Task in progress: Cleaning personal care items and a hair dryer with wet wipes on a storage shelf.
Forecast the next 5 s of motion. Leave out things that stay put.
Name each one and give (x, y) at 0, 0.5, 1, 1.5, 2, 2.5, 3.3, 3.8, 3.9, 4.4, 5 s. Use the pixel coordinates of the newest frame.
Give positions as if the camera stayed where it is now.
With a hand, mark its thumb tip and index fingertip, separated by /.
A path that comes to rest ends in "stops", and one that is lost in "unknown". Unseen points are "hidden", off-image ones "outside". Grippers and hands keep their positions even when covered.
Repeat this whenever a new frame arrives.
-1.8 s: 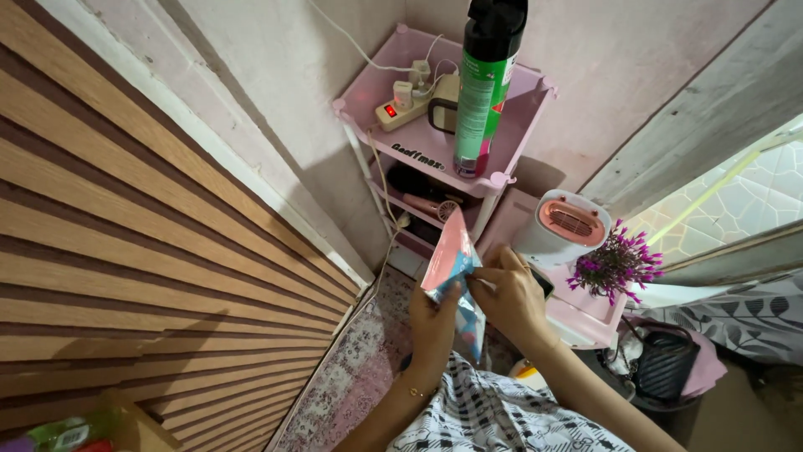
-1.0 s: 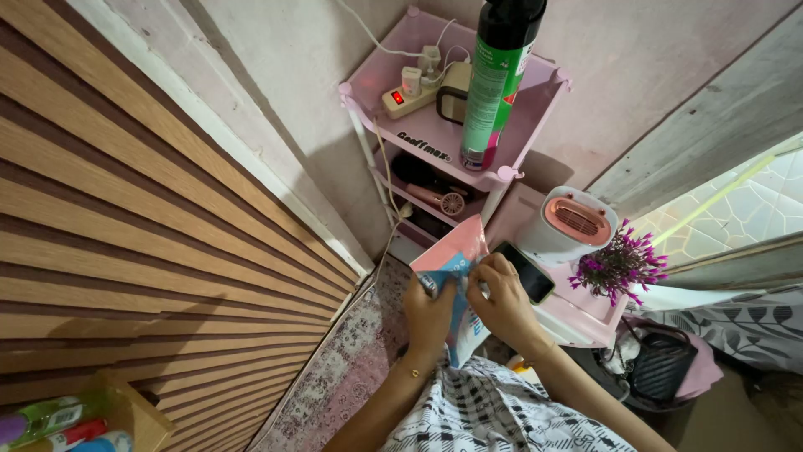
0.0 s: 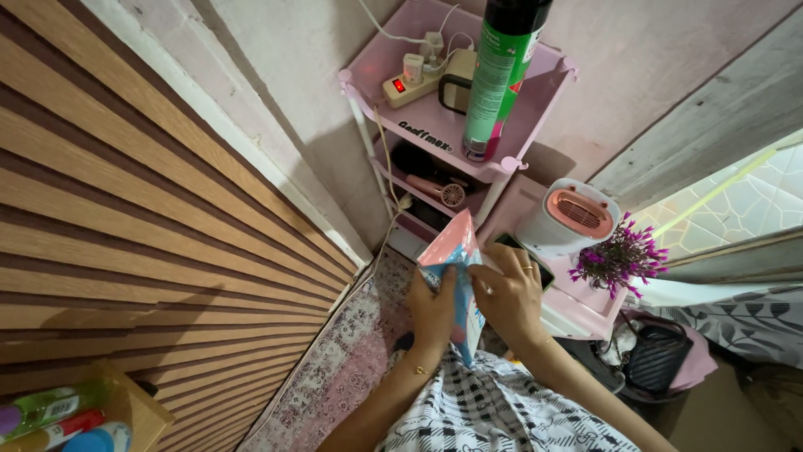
pink and blue wet wipes pack: (457, 281) (458, 285) (458, 286) (459, 291) (459, 292) (471, 297) (472, 288) (488, 291) (486, 292) (504, 307) (557, 323)
white wet wipe: hidden hidden hidden (457, 277) (463, 281) (472, 281) (519, 299) (508, 316) (507, 316) (536, 311) (621, 395)
left hand: (452, 268)/(446, 261) (448, 270)/(445, 259) (460, 277)/(454, 271) (450, 273)/(446, 268) (459, 283)/(448, 270) (473, 271)/(460, 258) (460, 270)/(461, 258) (479, 280)/(487, 278) (477, 280)/(488, 281) (512, 319)/(514, 288) (554, 329)/(548, 296)
right hand: (473, 277)/(471, 269) (467, 283)/(466, 271) (473, 279)/(476, 268) (472, 294)/(474, 289) (461, 284)/(472, 283) (479, 298)/(484, 297) (504, 307)/(502, 276) (496, 323)/(496, 297) (496, 323)/(495, 302) (519, 311)/(516, 296) (574, 337)/(569, 310)

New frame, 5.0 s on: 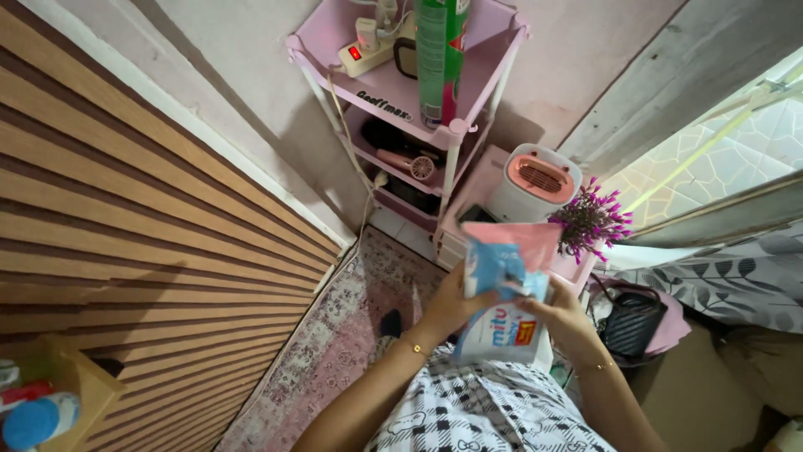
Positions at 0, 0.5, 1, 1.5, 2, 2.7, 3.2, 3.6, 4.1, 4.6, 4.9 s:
pink and blue wet wipes pack: (504, 291) (568, 362) (520, 358) (520, 358) hidden hidden hidden hidden hidden hidden hidden
white wet wipe: (573, 361) (630, 409) (568, 393) (545, 305) (458, 147) (528, 36) outside outside (444, 54) (481, 121) (487, 63)
green Baygon spray can: (440, 48) (440, 48) (440, 48) (440, 48) (440, 48) (426, 44) (367, 2) (386, 19) outside (383, 13) (372, 38)
left hand: (496, 297)/(493, 265) (402, 358)/(395, 343) (353, 425)/(352, 419) (415, 305)/(418, 294) (436, 139)/(440, 143) outside outside outside outside outside outside
right hand: (519, 304)/(519, 279) (564, 357)/(577, 344) (548, 372)/(563, 363) (545, 290)/(542, 277) (463, 147)/(463, 134) (566, 23)/(539, 12) (416, 18)/outside outside (437, 77)/(408, 55) (440, 210)/(423, 169) (411, 177)/(399, 107)

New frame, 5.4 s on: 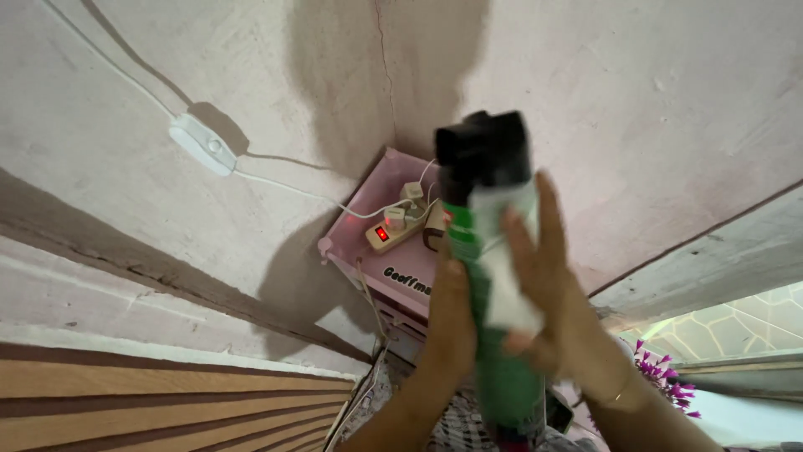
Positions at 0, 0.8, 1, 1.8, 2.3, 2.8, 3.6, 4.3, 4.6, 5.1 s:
white wet wipe: (507, 257) (534, 334) (563, 284) (662, 305) (716, 358) (709, 363) (708, 398) (662, 367) (653, 364) (652, 374)
green Baygon spray can: (496, 276) (492, 212) (560, 171) (525, 202) (524, 196) (542, 191) (538, 206) (527, 214) stops
small beige box speaker: (435, 229) (435, 229) (435, 229) (435, 229) (435, 229) (435, 229) (435, 229) (435, 229) (458, 229) (455, 230)
left hand: (447, 261)/(470, 223) (419, 221)/(462, 196) (498, 168)/(505, 130) (535, 219)/(517, 161) (525, 214)/(524, 156) (536, 207)/(542, 155) (530, 223)/(531, 173) (488, 232)/(462, 189) (475, 247)/(433, 209) (473, 244)/(435, 208)
right hand: (489, 334)/(509, 205) (482, 355)/(499, 272) (502, 312)/(517, 230) (660, 296)/(664, 270) (707, 353)/(714, 327) (700, 363)/(710, 338) (687, 397)/(705, 376) (652, 373)/(655, 354) (637, 373)/(644, 355) (644, 380)/(649, 363)

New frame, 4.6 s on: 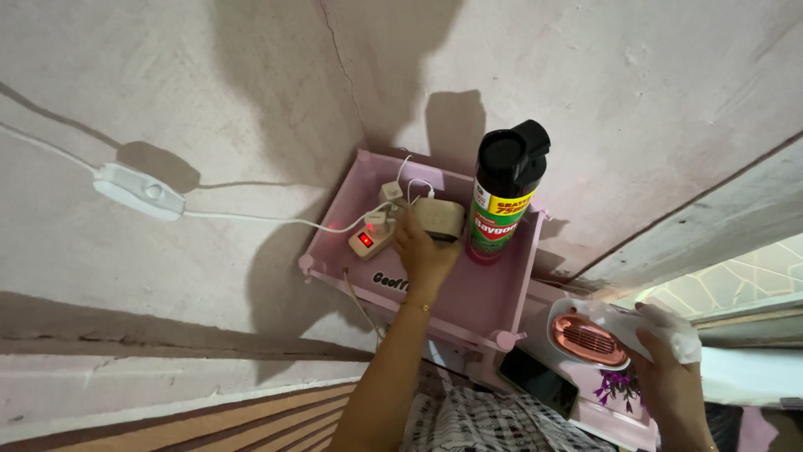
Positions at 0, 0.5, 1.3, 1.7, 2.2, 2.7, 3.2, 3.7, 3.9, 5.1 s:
white wet wipe: (650, 329) (650, 338) (625, 316) (639, 328) (637, 331) (634, 329) (639, 327) (651, 333) (651, 331) (555, 326)
small beige box speaker: (438, 220) (437, 223) (449, 275) (469, 286) (474, 290) stops
black Geoffmax logo sticker: (397, 282) (397, 282) (397, 282) (397, 282) (397, 282) (397, 282) (397, 282) (424, 292) (421, 295) hidden
left hand: (458, 236)/(409, 203) (455, 233)/(411, 201) (464, 294)/(418, 257) (489, 311)/(449, 280) (499, 318)/(459, 295) (482, 311)/(452, 290) (412, 287)/(418, 278) (408, 294)/(407, 282) (403, 286)/(403, 280) (522, 357)/(511, 311)
right hand: (635, 340)/(640, 321) (643, 346)/(645, 328) (621, 335)/(621, 312) (630, 338)/(634, 313) (639, 332)/(638, 309) (639, 333)/(639, 309) (640, 329)/(641, 306) (653, 333)/(653, 311) (653, 332)/(650, 310) (542, 340)/(537, 303)

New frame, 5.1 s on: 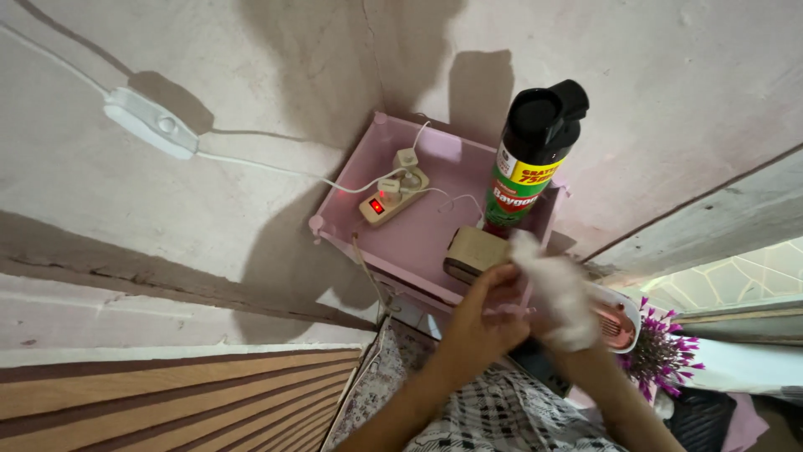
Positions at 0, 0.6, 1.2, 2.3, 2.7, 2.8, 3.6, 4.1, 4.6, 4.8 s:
white wet wipe: (552, 291) (431, 236) (433, 202) (396, 237) (427, 213) (435, 206) (455, 183) (433, 168) (427, 164) (424, 170)
left hand: (519, 319)/(510, 275) (422, 241)/(429, 221) (440, 241)/(445, 214) (415, 264)/(406, 264) (425, 255)/(434, 231) (431, 250)/(441, 225) (453, 222)/(462, 194) (441, 206)/(447, 178) (435, 201)/(437, 174) (434, 207)/(432, 182)
right hand: (538, 305)/(537, 268) (503, 339)/(495, 289) (508, 333)/(495, 294) (515, 330)/(505, 299) (515, 331)/(505, 299) (515, 329)/(504, 298) (511, 327)/(497, 299) stops

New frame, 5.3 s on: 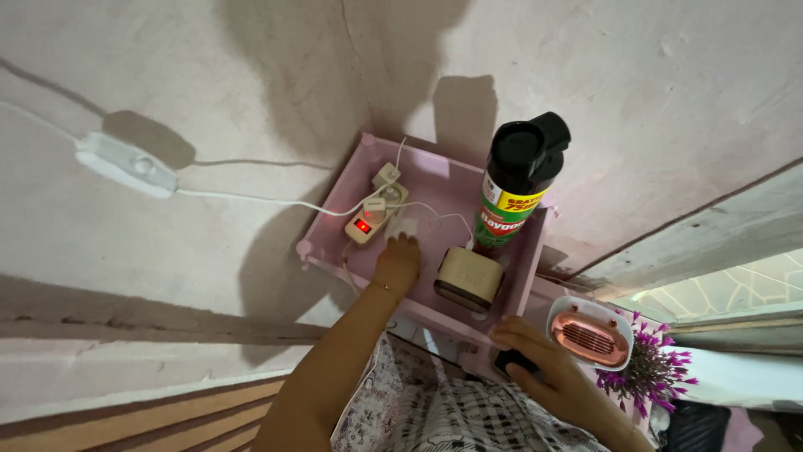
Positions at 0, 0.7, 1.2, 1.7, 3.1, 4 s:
white wet wipe: (403, 229) (429, 277) (425, 267) (408, 228) (433, 312) (412, 224)
left hand: (411, 258)/(411, 241) (434, 306)/(427, 303) (435, 300)/(431, 283) (423, 275)/(419, 240) (429, 308)/(426, 301) (418, 244)/(421, 235)

